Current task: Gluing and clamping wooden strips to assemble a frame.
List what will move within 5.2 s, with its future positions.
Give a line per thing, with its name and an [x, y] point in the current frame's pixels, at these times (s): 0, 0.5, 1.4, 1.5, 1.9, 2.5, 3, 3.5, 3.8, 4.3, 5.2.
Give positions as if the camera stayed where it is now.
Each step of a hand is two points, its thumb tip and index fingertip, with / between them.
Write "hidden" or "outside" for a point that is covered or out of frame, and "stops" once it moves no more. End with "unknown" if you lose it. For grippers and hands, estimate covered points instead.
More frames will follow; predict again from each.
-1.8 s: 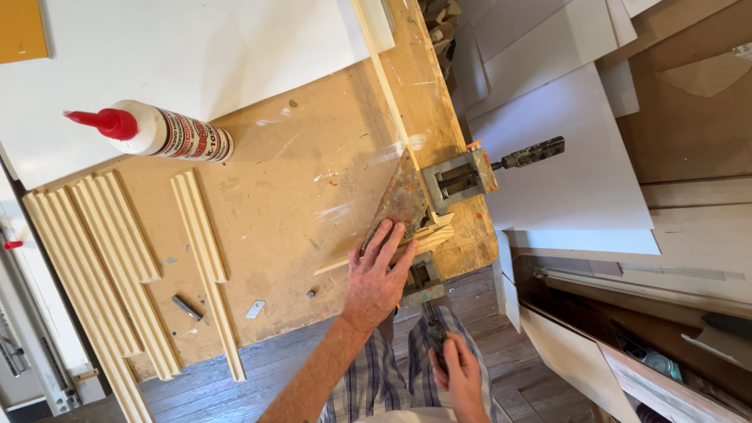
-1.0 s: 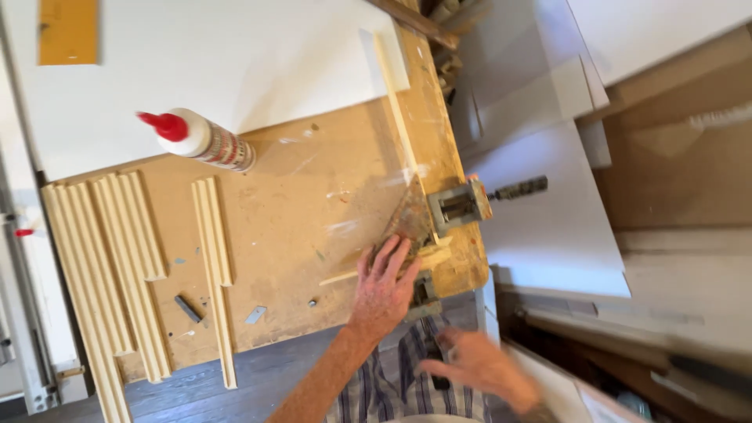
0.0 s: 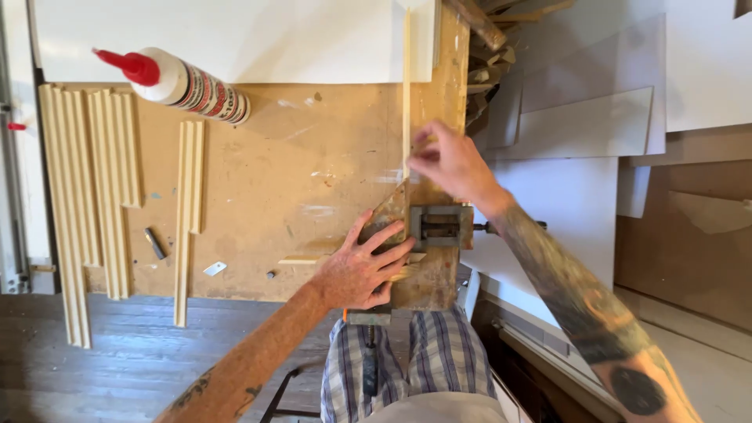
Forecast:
long thin wooden strip: [407, 118] [407, 122] [407, 122] [407, 122] [407, 122] [407, 122] [407, 122] [402, 130] [406, 124] [394, 128] [394, 128]
black-handled clamp screw: [535, 226] [521, 224] [517, 227] [514, 230] [506, 228] [504, 230] [507, 228] [540, 230] [540, 230] [517, 237] [505, 235]
left hand: [388, 281]/[405, 255] [388, 285]/[398, 263] [391, 288]/[405, 257] [390, 288]/[407, 257] [388, 282]/[404, 256] [393, 283]/[408, 256] [407, 275]/[414, 252] stops
right hand: [402, 165]/[413, 144] [529, 209]/[524, 215] [525, 230]/[516, 222] [523, 230]/[517, 232] [485, 237]/[507, 229] [499, 237]/[507, 231] [493, 252]/[504, 236] [405, 152]/[408, 150] [408, 158]/[414, 159] [515, 241]/[510, 230] [494, 245]/[507, 238]

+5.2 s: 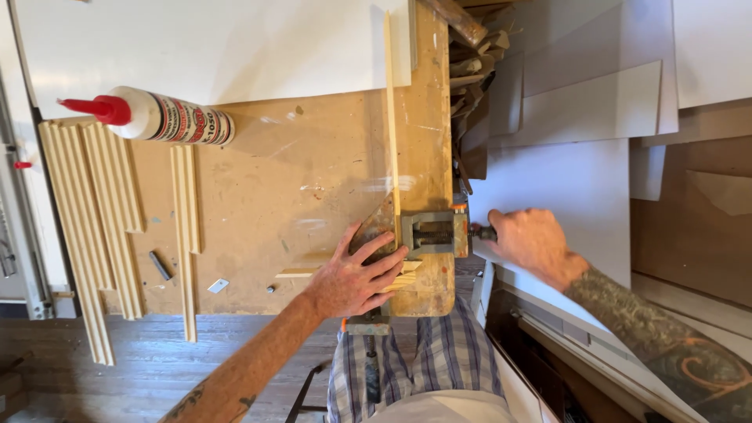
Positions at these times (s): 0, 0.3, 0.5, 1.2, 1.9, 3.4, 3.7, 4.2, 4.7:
short thin wooden strip: [304, 275] [304, 275] [304, 275] [304, 275] [304, 275] [337, 277] [338, 278] [343, 278] [342, 274]
mitred wooden block: [402, 277] [402, 277] [402, 277] [402, 277] [363, 283] [356, 283] stops
black-handled clamp screw: [503, 234] [498, 225] [507, 215] stops
black-handled clamp screw: [372, 378] [372, 378] [372, 378] [386, 374] [390, 388] stops
left hand: [396, 288]/[402, 265] [392, 291]/[398, 266] [380, 301]/[396, 265] [373, 298]/[384, 263] [299, 281]/[305, 270] [301, 287]/[311, 275] stops
right hand: [492, 245]/[506, 237] [486, 252]/[493, 217] [464, 343]/[454, 345] [377, 368]/[380, 350] [343, 300]/[389, 282] [350, 311]/[381, 289] stops

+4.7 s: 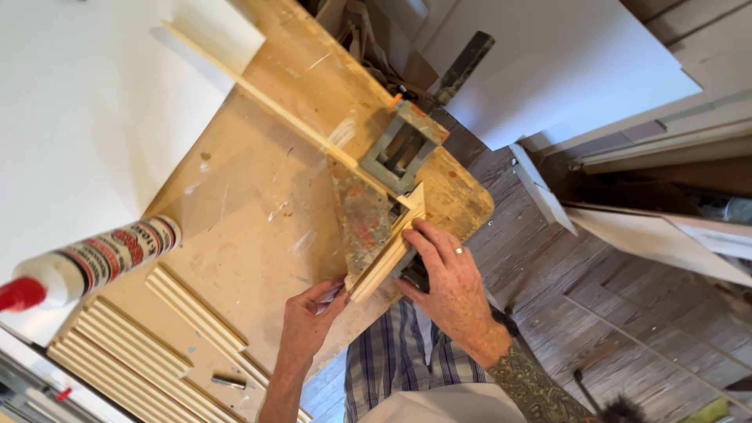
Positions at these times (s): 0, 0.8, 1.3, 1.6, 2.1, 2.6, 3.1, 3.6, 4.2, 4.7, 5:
right hand: [398, 280]/[408, 232] [436, 224]/[435, 198] [431, 229]/[427, 207] [434, 231]/[444, 191] [485, 268]/[494, 252] [489, 332]/[492, 303] [497, 313]/[483, 323] [506, 296]/[484, 297] [416, 208]/[422, 189] [429, 203]/[443, 216] [417, 212]/[427, 203]

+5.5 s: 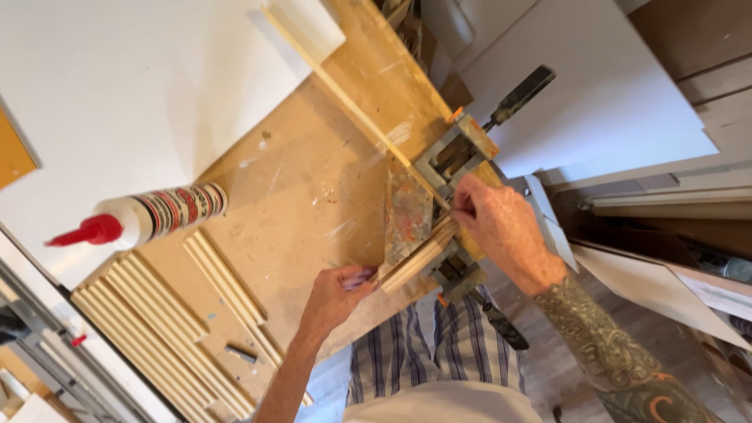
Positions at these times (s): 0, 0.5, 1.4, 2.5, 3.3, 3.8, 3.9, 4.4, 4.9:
short thin wooden strip: [409, 251] [402, 253] [399, 252] [393, 265] stops
black-handled clamp screw: [523, 94] [523, 94] [523, 94] [523, 94] [519, 112] [514, 125] [511, 124] [525, 118] [525, 118]
black-handled clamp screw: [505, 328] [505, 328] [495, 321] [502, 320] [495, 323] [484, 318] [479, 325] [494, 349] [494, 349]
small strip of metal nails: [347, 310] [347, 310] [347, 310] [347, 310] [347, 310] [347, 310] [347, 310] [360, 363] outside
left hand: [378, 285]/[375, 268] [374, 285]/[372, 273] [371, 285]/[368, 271] [504, 313]/[508, 282] [505, 293]/[517, 318] [488, 298]/[502, 322] [493, 304]/[502, 324] [355, 323]/[341, 319] outside
right hand: [455, 220]/[459, 209] [550, 301]/[532, 312] [471, 334]/[505, 347] [467, 325]/[496, 348] [511, 133]/[525, 112] [507, 144]/[535, 124] [503, 147]/[529, 129] [451, 343]/[441, 335] outside

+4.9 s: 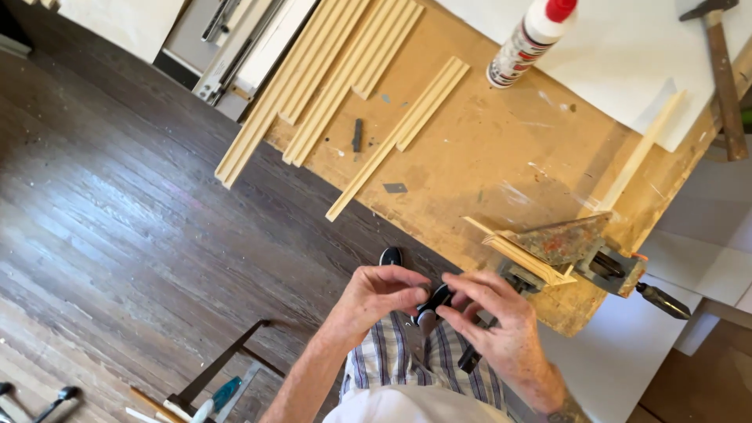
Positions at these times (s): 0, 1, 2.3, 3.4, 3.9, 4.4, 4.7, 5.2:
wooden-handled hammer: [721, 73] [721, 73] [721, 73] [721, 73] [721, 73] outside outside [625, 362]
small strip of metal nails: [424, 290] [434, 308] [421, 210] stops
left hand: [424, 297]/[428, 284] [427, 305]/[428, 307] [469, 272]/[477, 267] [589, 301]/[585, 302] [598, 264]/[596, 261] [581, 276]/[578, 275] [566, 280]/[570, 277] [560, 282]/[567, 281]
right hand: [440, 315]/[444, 278] [432, 313]/[438, 306] [485, 274]/[489, 292] [590, 308]/[588, 303] [728, 128]/outside outside outside [621, 418]/[607, 405]

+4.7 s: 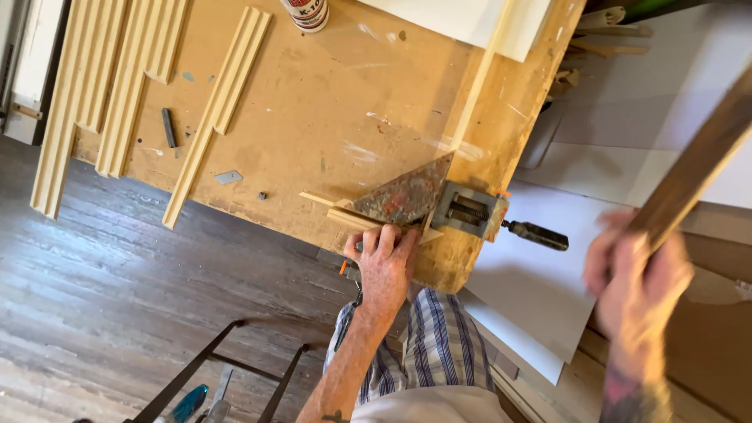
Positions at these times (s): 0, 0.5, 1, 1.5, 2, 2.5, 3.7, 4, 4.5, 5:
wooden-handled hammer: [699, 159] [492, 313] [482, 313] [474, 311] [465, 303] [463, 302] [464, 309] [464, 311] [474, 313] [490, 325]
left hand: [414, 239]/[415, 235] [409, 242]/[412, 241] [409, 235]/[414, 235] [411, 235]/[412, 234] [407, 236]/[410, 236] [409, 240]/[409, 241] [409, 242]/[411, 238] [408, 242]/[411, 240] [404, 243]/[411, 240] [424, 253]/[411, 192]
right hand: [634, 225]/[605, 222] [497, 372]/[488, 359] [489, 366]/[484, 352] [482, 360]/[479, 344] [476, 353]/[480, 341] [475, 352]/[478, 342] [472, 357]/[474, 345] [470, 357]/[471, 343] [478, 363]/[475, 347] [481, 372]/[477, 358]

